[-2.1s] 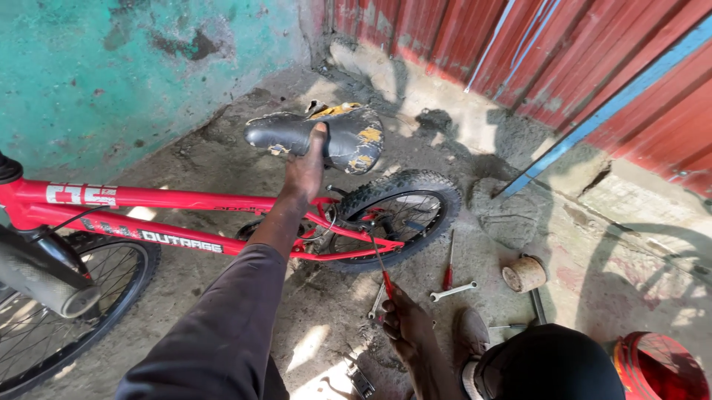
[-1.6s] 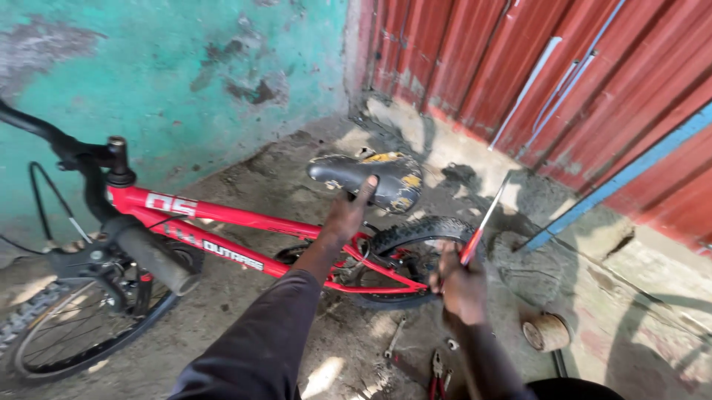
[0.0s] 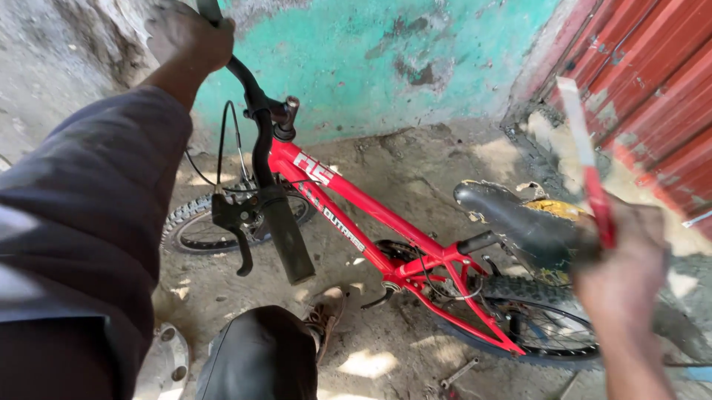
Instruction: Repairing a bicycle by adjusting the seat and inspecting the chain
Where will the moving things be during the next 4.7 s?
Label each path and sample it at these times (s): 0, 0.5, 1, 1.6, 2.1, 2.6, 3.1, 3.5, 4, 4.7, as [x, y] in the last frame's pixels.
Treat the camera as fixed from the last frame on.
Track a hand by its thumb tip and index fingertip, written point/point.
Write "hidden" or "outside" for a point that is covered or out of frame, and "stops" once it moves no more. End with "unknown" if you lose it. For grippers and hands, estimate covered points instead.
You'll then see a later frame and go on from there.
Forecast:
red children's bicycle: [365, 220] [351, 212] [358, 215] [355, 213] [355, 215] [356, 212] [370, 225] [370, 235] [379, 243] [402, 198]
red-handled screwdriver: [590, 169] [444, 139] [454, 140] [456, 140] [452, 144] [452, 147] [462, 149] [517, 130] [621, 210] [556, 252]
right hand: [596, 233]/[598, 200] [461, 178]/[466, 163] [472, 176]/[471, 166] [472, 175]/[469, 168] [470, 180]/[469, 172] [471, 181]/[471, 172] [478, 189]/[479, 177] [515, 180]/[521, 180] [595, 239]/[598, 246] [494, 288]/[504, 303]

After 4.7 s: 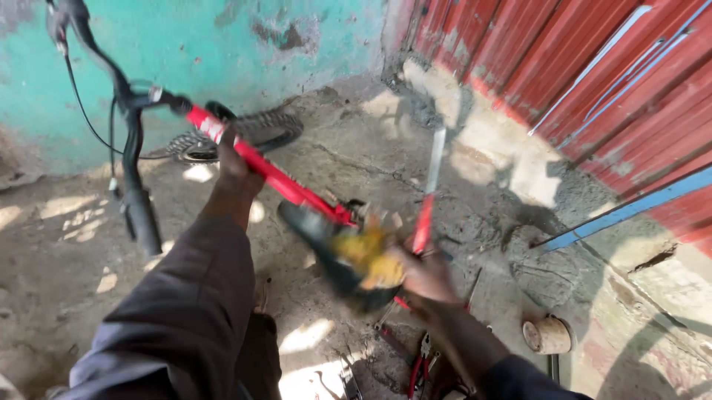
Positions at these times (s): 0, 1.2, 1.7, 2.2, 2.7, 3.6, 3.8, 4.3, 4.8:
red children's bicycle: [287, 187] [294, 245] [303, 269] [292, 261] [305, 249] [306, 259] stops
red-handled screwdriver: [428, 198] [361, 294] [358, 313] [409, 268] [430, 255] [431, 243] stops
left hand: [227, 118]/[245, 139] [270, 258]/[266, 259] [319, 249]/[311, 245] [357, 227]/[359, 226] [410, 263]/[418, 252] [419, 271]/[422, 268] [421, 272]/[423, 270] [413, 268]/[423, 270] [421, 274]/[421, 277]
right hand: [388, 245]/[400, 255] [359, 346]/[369, 345] [368, 362]/[376, 357] [422, 274]/[424, 271] [440, 251]/[442, 247] [435, 237]/[430, 233] [432, 236]/[427, 232] [432, 239]/[428, 233] [426, 234]/[429, 233]

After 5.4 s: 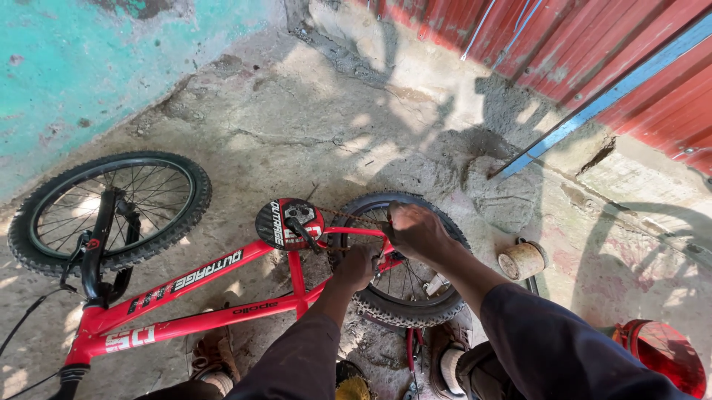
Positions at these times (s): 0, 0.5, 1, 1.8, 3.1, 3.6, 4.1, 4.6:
left hand: [381, 254]/[377, 260] [381, 256]/[378, 256] [381, 257]/[378, 253] [378, 255]/[378, 251] [383, 254]/[382, 250] [375, 256]/[375, 248] [374, 255]/[373, 244] [376, 256]/[374, 256]
right hand: [381, 219]/[390, 220] [382, 224]/[389, 228] [385, 241]/[391, 227] [383, 239]/[393, 241] [373, 221]/[398, 235] [383, 241]/[389, 240] [394, 239]/[392, 240] [386, 244]/[381, 242]

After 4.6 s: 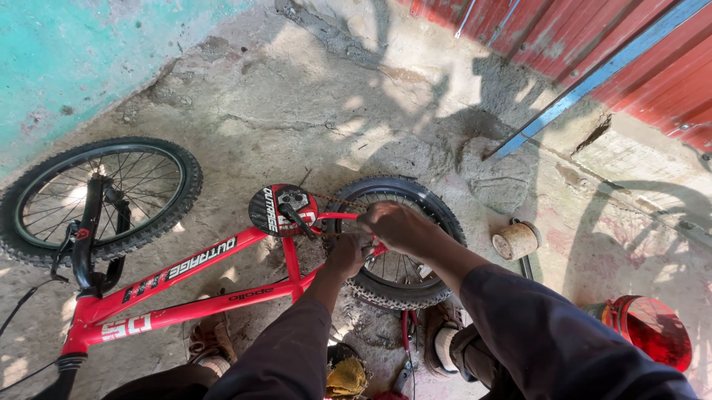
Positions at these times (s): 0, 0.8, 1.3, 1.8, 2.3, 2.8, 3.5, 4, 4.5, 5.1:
left hand: [371, 243]/[368, 243] [374, 239]/[370, 237] [375, 246]/[376, 238] [377, 244]/[375, 239] [378, 243]/[373, 236] [373, 240]/[364, 228] [371, 243]/[371, 239] [370, 240]/[372, 235] [371, 243]/[371, 243] [372, 244]/[369, 241]
right hand: [380, 231]/[375, 229] [372, 222]/[379, 224] [382, 215]/[385, 219] [385, 219]/[383, 218] [380, 218]/[380, 215] [379, 216]/[380, 215] [384, 217]/[383, 220] [383, 219]/[381, 220] [373, 217]/[383, 216] [370, 211]/[379, 213]

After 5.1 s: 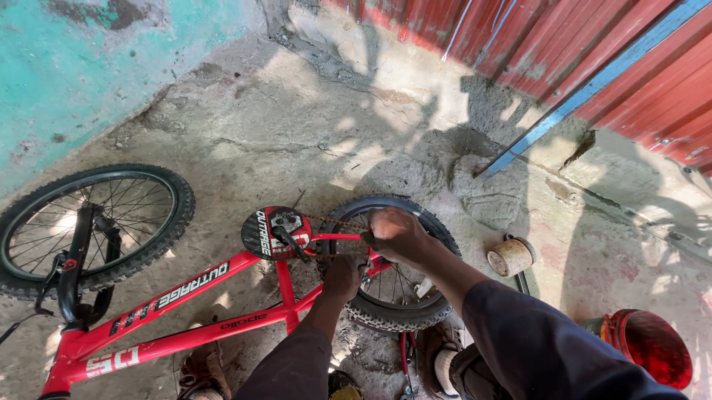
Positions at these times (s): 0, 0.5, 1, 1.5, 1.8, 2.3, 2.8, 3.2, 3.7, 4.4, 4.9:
right hand: [363, 232]/[373, 233] [367, 234]/[378, 238] [364, 236]/[382, 244] [364, 246]/[369, 248] [364, 243]/[369, 241] [369, 242]/[369, 240] [370, 245]/[367, 242] [369, 252]/[368, 246] [360, 244]/[359, 250] [374, 249]/[384, 247] [380, 240]/[387, 242]

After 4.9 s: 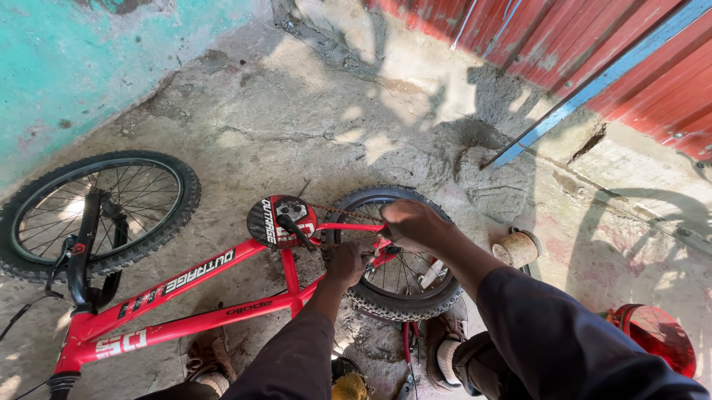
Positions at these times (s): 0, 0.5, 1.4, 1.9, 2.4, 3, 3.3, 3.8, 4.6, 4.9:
right hand: [385, 227]/[392, 230] [379, 228]/[393, 233] [370, 217]/[378, 213] [367, 210]/[383, 207] [368, 211]/[388, 216] [381, 228]/[390, 225] [380, 230]/[392, 238] [380, 231]/[390, 232] [380, 239]/[386, 241] [380, 247]/[386, 246]

